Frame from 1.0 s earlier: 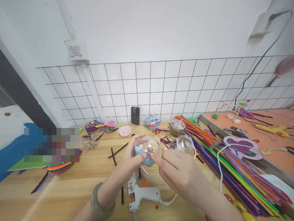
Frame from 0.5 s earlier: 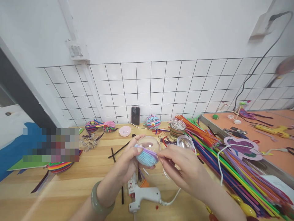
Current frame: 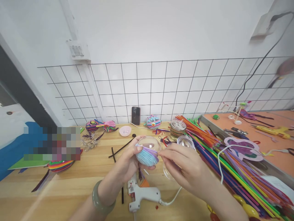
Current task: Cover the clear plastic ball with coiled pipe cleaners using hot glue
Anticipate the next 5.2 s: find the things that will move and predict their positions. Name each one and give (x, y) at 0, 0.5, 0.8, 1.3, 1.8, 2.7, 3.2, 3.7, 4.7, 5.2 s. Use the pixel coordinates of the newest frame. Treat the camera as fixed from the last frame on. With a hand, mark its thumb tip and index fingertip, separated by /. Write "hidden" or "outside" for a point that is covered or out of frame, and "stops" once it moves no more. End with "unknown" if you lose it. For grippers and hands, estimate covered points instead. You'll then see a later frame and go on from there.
light purple pipe cleaner: (153, 152) (152, 153) (153, 152) (151, 151) (150, 150) (151, 147) (152, 147) (150, 147) (152, 147) (158, 152)
left hand: (144, 147)/(146, 138) (144, 147)/(147, 138) (144, 147)/(148, 138) (142, 145)/(149, 138) (141, 144)/(149, 139) (143, 143)/(149, 140) (144, 146)/(145, 139) (145, 146)/(145, 140) (144, 145)/(150, 140) (145, 145)/(152, 142)
right hand: (167, 158)/(158, 156) (167, 160)/(156, 157) (166, 160)/(156, 157) (166, 161)/(155, 156) (165, 161)/(153, 155) (165, 158)/(153, 149) (162, 153)/(157, 153) (161, 155)/(151, 147) (161, 153)/(151, 150) (164, 154)/(152, 149)

